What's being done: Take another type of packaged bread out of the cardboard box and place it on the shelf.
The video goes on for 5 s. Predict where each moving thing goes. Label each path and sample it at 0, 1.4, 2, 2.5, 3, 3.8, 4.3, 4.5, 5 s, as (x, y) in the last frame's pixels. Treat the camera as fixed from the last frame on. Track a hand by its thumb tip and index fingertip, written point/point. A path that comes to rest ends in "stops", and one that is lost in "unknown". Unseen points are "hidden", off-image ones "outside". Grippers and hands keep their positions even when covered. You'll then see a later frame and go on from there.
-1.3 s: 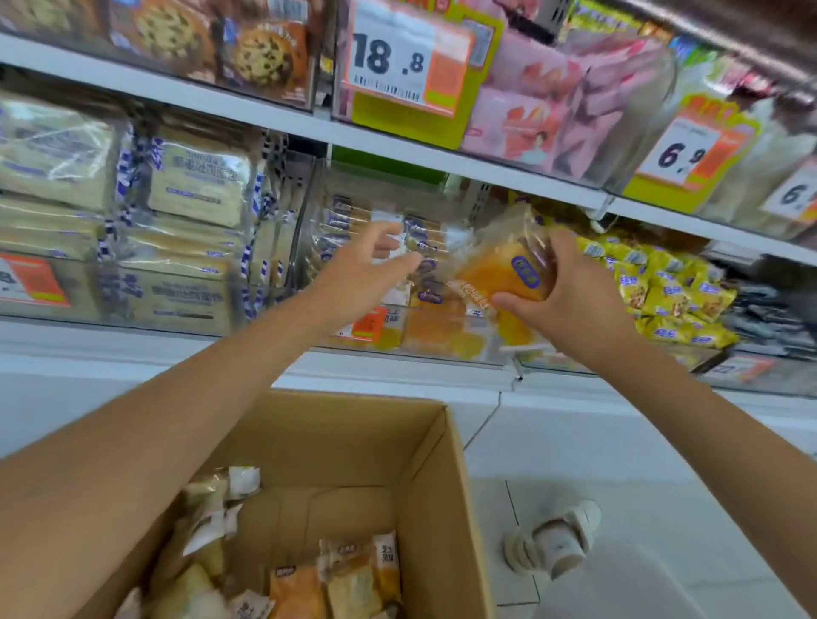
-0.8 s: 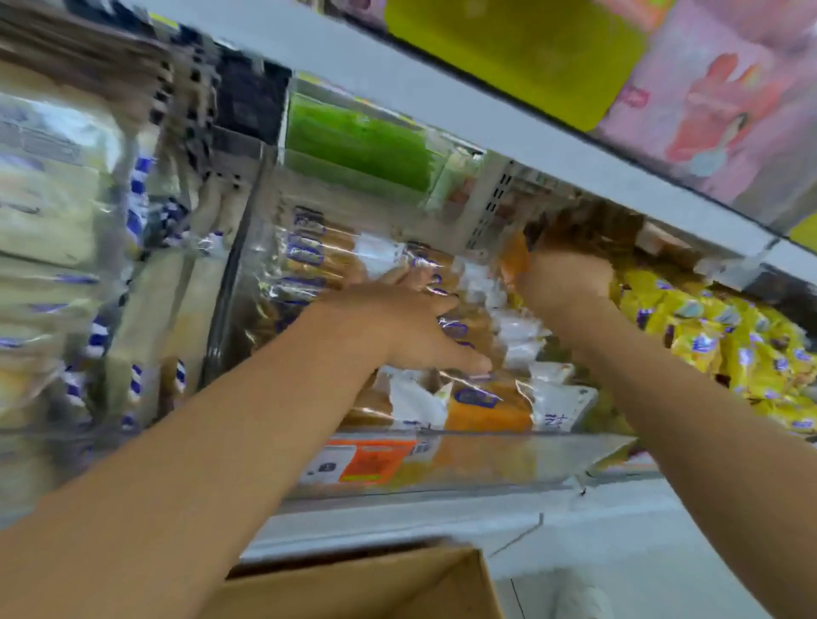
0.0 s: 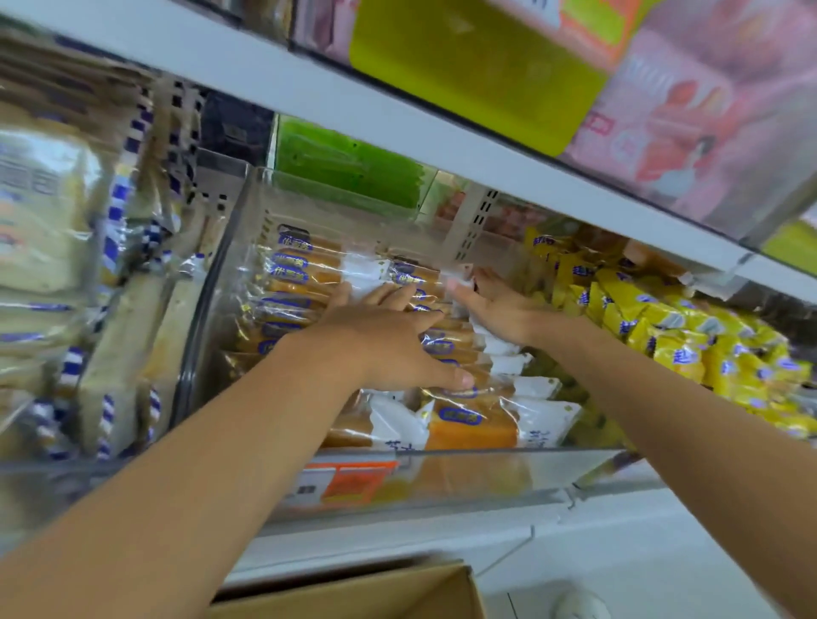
orange toast packet: hidden hidden outside outside outside (689, 382) (601, 358) (607, 358) (578, 369)
left hand: (471, 380)/(449, 305) outside outside outside outside (513, 383)/(490, 329) (490, 409)/(488, 354) (490, 407)/(486, 355) (492, 414)/(491, 351)
right hand: (450, 278)/(467, 266) outside outside outside outside (660, 376)/(720, 320) (560, 348)/(612, 342) (561, 354)/(620, 349) (536, 362)/(570, 329)

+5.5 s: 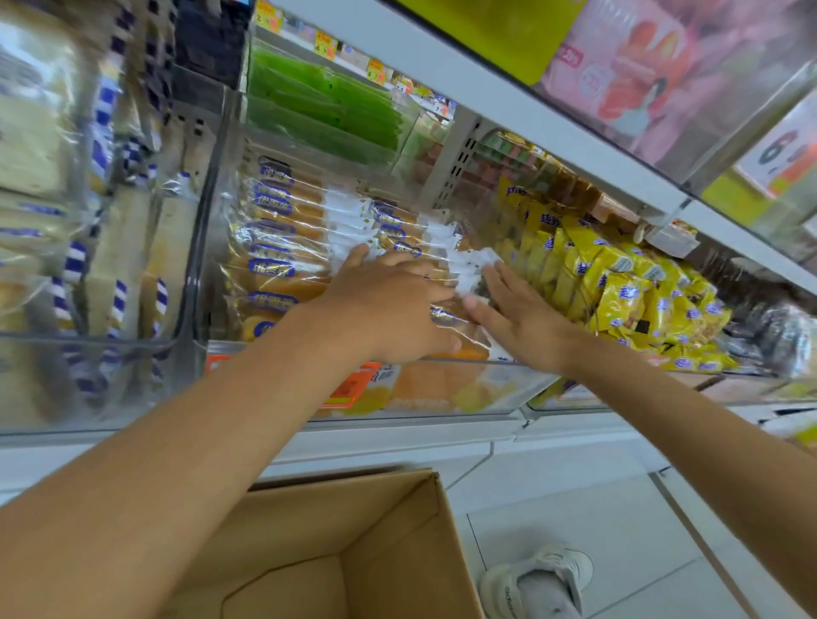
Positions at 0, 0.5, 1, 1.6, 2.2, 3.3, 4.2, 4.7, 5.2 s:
orange toast packet: outside outside outside outside outside outside (369, 194) (315, 135) (320, 140)
left hand: (465, 338)/(464, 285) (470, 342)/(449, 259) outside outside outside outside (255, 176)/(234, 117) (248, 175)/(242, 127) (248, 168)/(241, 122)
right hand: (469, 297)/(481, 268) (465, 292)/(479, 256) outside/(281, 613) outside outside outside (370, 166)/(392, 185) (299, 113)/(389, 99) (296, 117)/(358, 120)

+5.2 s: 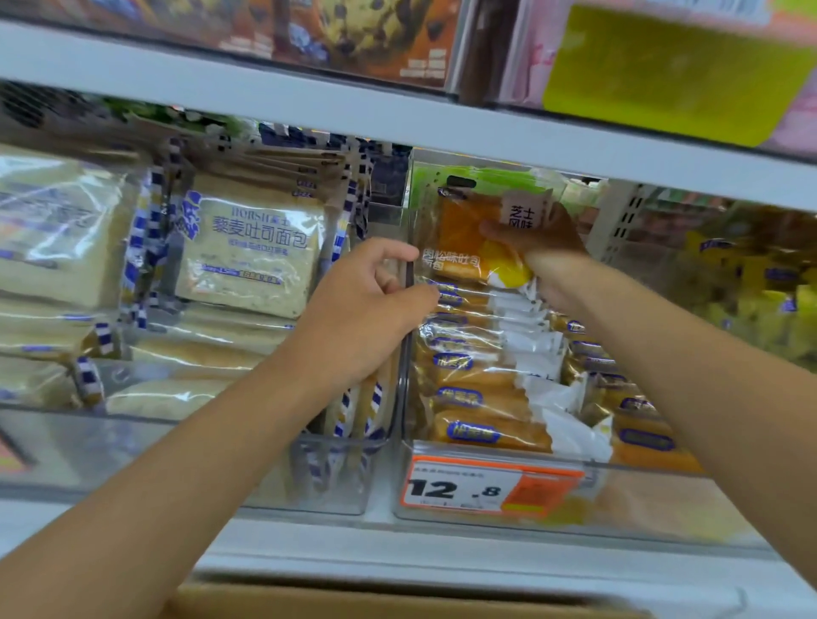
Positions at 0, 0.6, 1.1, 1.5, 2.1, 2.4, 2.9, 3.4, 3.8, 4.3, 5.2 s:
orange toast packet: (483, 235) (474, 231) (468, 231) (465, 230) (501, 231) stops
left hand: (434, 276)/(427, 239) (433, 275)/(425, 240) (434, 276)/(428, 242) (433, 277)/(427, 244) (443, 303)/(400, 285) outside outside outside outside outside outside
right hand: (465, 222)/(514, 209) (467, 217)/(532, 193) (441, 253)/(467, 176) (438, 260)/(454, 185) (479, 306)/(482, 283) (501, 596)/(493, 576) outside outside outside outside outside

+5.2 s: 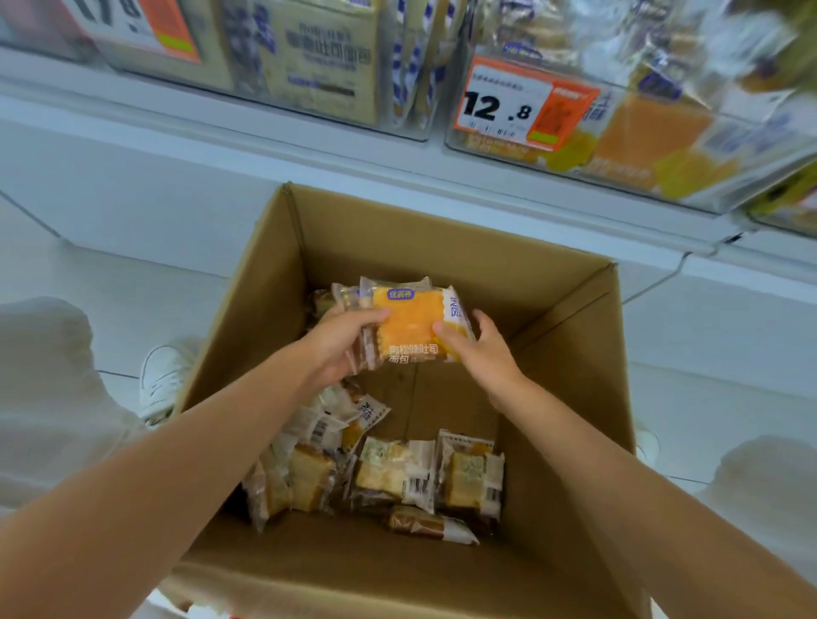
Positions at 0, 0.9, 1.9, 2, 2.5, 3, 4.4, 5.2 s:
orange toast packet: (412, 324) (544, 158) outside outside outside outside stops
orange toast packet: (357, 421) (357, 421) hidden hidden hidden hidden (416, 389) (338, 344)
orange toast packet: (396, 471) (396, 471) (396, 471) (396, 471) (396, 471) (396, 471) (396, 471) (418, 345)
left hand: (395, 318)/(389, 312) (495, 54)/(472, 131) outside outside outside outside (396, 381)/(379, 353) (347, 335)/(335, 330)
right hand: (434, 326)/(459, 313) (541, 141)/(546, 121) outside outside outside outside (439, 364)/(439, 361) (429, 359)/(435, 349)

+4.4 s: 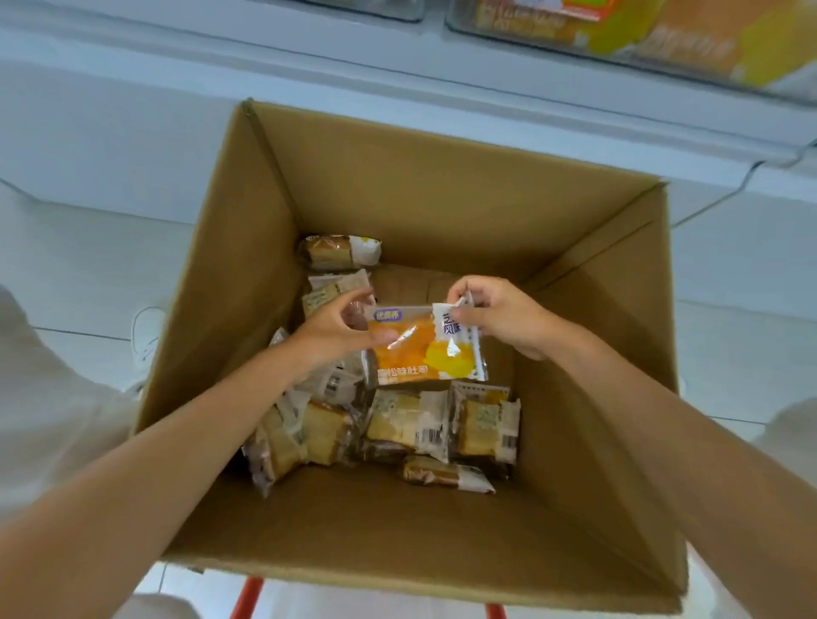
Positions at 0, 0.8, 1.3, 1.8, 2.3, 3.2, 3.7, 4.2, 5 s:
orange toast packet: (424, 343) (333, 298) (361, 224) hidden hidden hidden hidden hidden hidden
orange toast packet: (406, 424) (423, 298) (420, 247) (554, 93) outside outside outside outside hidden
left hand: (401, 337)/(381, 305) (343, 287)/(330, 282) (386, 238)/(401, 238) outside/(411, 58) outside outside outside outside (327, 320)/(312, 306)
right hand: (448, 316)/(448, 313) (437, 310)/(443, 298) (436, 254)/(429, 259) outside/(552, 17) outside outside outside (581, 21)/outside (376, 298)/(369, 292)

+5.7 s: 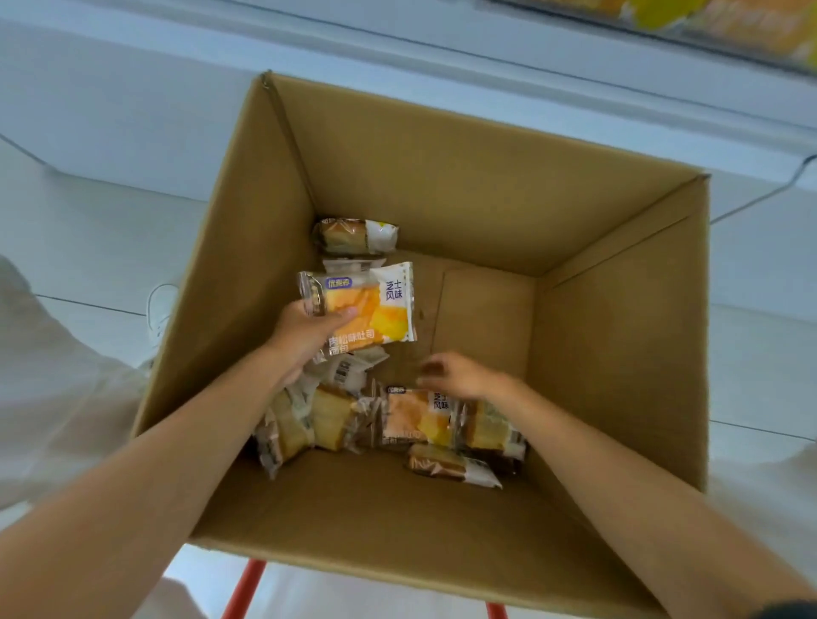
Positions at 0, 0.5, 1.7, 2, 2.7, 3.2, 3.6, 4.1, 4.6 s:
orange toast packet: (420, 417) (413, 399) outside outside outside hidden hidden hidden hidden
orange toast packet: (493, 431) (493, 431) (493, 431) (493, 431) (493, 431) (494, 424) (456, 399) (440, 338) (385, 336)
left hand: (356, 314)/(349, 308) (350, 309)/(344, 300) outside outside outside (366, 328)/(357, 315) (424, 363)/(407, 341) (401, 274)/(403, 314) (383, 318)/(376, 323)
right hand: (416, 381)/(415, 367) (423, 389)/(419, 379) outside outside outside (479, 391)/(475, 373) (448, 374)/(443, 370) (459, 323)/(464, 318) (466, 381)/(470, 351)

